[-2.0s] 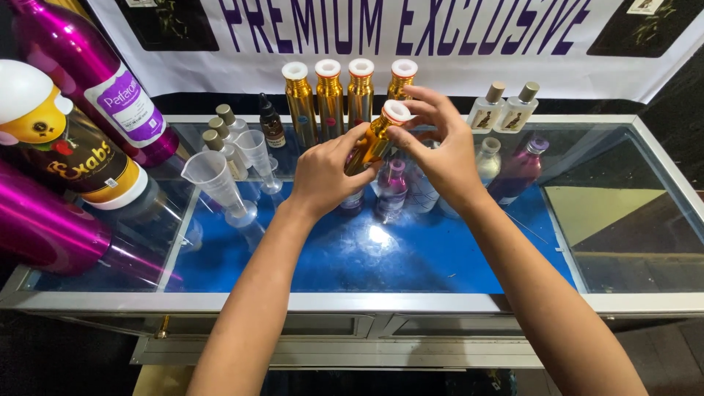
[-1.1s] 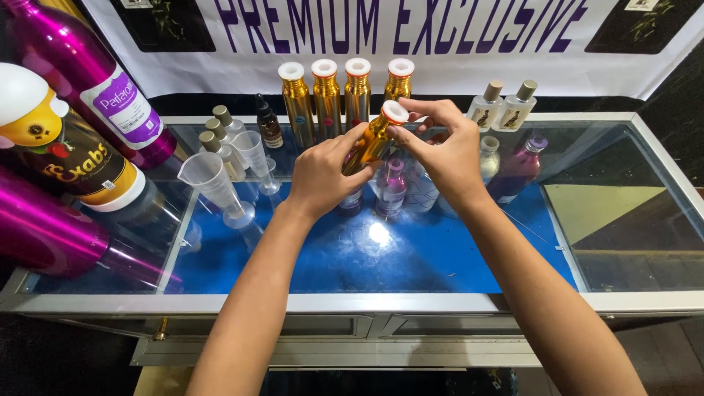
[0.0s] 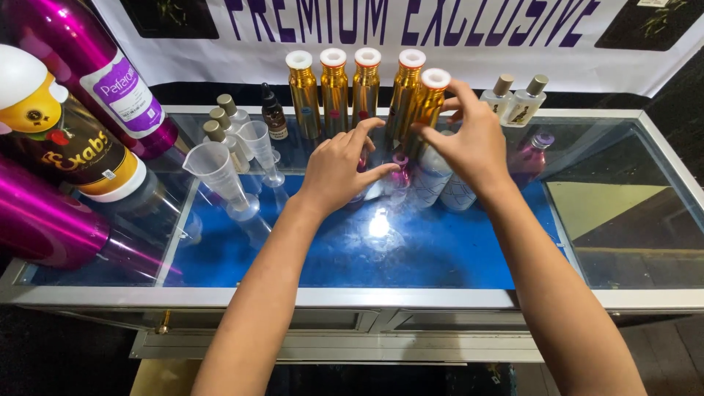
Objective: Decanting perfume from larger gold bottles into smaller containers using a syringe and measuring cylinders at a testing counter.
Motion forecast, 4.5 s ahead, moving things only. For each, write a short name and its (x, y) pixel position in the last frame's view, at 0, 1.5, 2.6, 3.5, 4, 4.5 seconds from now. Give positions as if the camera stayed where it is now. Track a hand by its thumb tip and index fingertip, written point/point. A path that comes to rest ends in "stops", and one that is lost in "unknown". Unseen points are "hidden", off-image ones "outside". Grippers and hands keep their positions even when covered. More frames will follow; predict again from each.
gold bottle with white stopper: (424, 113) (443, 85) stops
large clear measuring cylinder: (222, 179) (222, 179) (332, 150) (351, 129) (363, 138) (368, 144)
small clear measuring cylinder: (262, 151) (262, 151) (383, 140) (401, 106) (422, 110) (412, 120)
left hand: (392, 169)/(382, 125) (322, 235)/(300, 229) (356, 211)/(345, 186) (359, 155)/(344, 126) (356, 161)/(356, 129) (361, 163)/(362, 132)
right hand: (412, 128)/(439, 84) (312, 201)/(288, 189) (398, 197)/(377, 176) (394, 120)/(404, 93) (427, 121)/(424, 94) (420, 128)/(413, 102)

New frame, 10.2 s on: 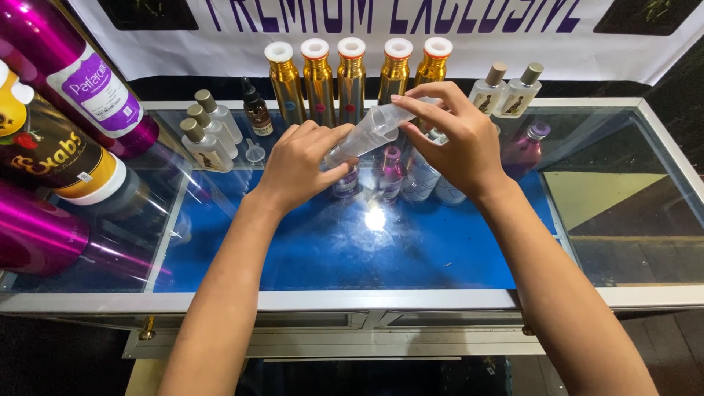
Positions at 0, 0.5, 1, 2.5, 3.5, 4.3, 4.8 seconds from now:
large clear measuring cylinder: (356, 139) (357, 139) (357, 138) (357, 138) (343, 141) stops
small clear measuring cylinder: (397, 114) (397, 114) (396, 114) (397, 113) (388, 122) (380, 122) (353, 103)
left hand: (352, 162)/(352, 129) (352, 162)/(352, 129) (353, 163)/(353, 129) (353, 164)/(353, 130) (361, 170)/(345, 141) (315, 138)/(305, 121) (421, 255)/(396, 237)
right hand: (405, 125)/(396, 96) (406, 126)/(396, 97) (406, 125)/(395, 97) (408, 125)/(395, 96) (382, 138)/(393, 110) (383, 168)/(380, 163) (357, 179)/(362, 171)

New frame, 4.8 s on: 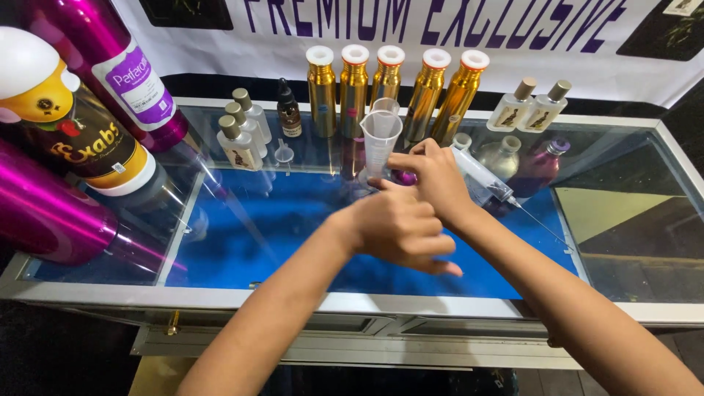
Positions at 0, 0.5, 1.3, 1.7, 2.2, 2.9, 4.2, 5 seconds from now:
large clear measuring cylinder: (377, 146) (290, 164) (340, 155) (394, 135) (406, 137) (430, 122) stops
small clear measuring cylinder: (385, 110) (287, 126) (283, 137) stops
left hand: (457, 262)/(432, 243) (450, 253)/(420, 243) (443, 225)/(417, 227) (373, 141)/(366, 161) (371, 135)/(356, 151) (381, 149)/(363, 162) (392, 131)/(370, 149) (375, 149)/(357, 157)
right hand: (383, 184)/(388, 177) (296, 201)/(308, 189) (353, 180)/(351, 178) (381, 174)/(390, 157) (393, 138)/(407, 104) (415, 124)/(433, 90) (411, 133)/(425, 108) (419, 132)/(429, 105)

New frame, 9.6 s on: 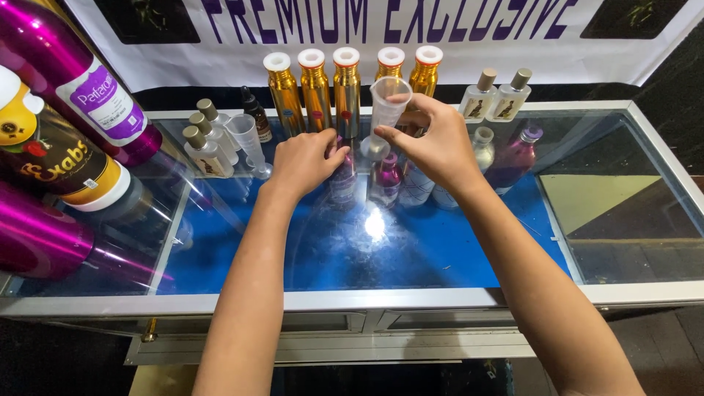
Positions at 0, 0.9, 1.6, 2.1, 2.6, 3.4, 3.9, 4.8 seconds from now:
large clear measuring cylinder: (384, 112) (383, 115) (383, 114) (383, 115) (383, 115) (381, 119) (377, 130) (382, 121)
right hand: (376, 128)/(385, 97) (376, 131)/(383, 101) (375, 129)/(384, 99) (375, 131)/(384, 102) (377, 133)/(385, 101) (376, 135)/(382, 103) (369, 144)/(379, 116) (375, 127)/(384, 94)

